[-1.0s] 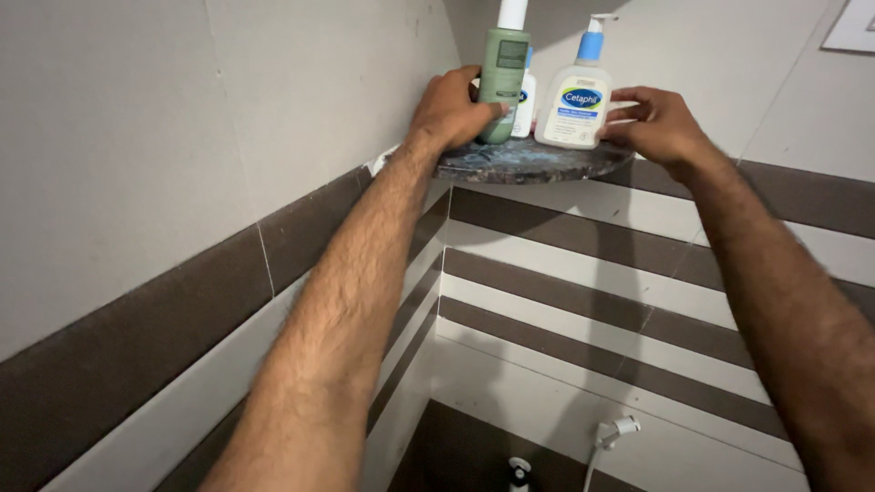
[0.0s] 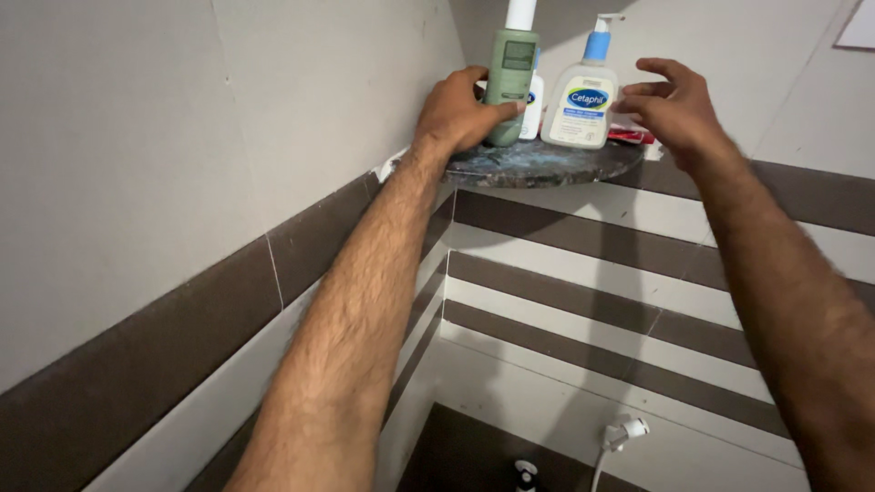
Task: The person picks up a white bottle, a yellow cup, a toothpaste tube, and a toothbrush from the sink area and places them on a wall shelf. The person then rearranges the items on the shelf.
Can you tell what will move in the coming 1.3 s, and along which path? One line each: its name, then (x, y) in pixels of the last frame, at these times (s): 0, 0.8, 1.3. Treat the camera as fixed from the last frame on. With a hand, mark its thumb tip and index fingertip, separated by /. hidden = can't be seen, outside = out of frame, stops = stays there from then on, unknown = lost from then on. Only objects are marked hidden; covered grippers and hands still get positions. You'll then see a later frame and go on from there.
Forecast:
white Cetaphil pump bottle with blue collar: (582, 104) (601, 104) (585, 102)
right hand: (616, 111)/(637, 69) (624, 125)/(636, 88) (607, 123)/(617, 91)

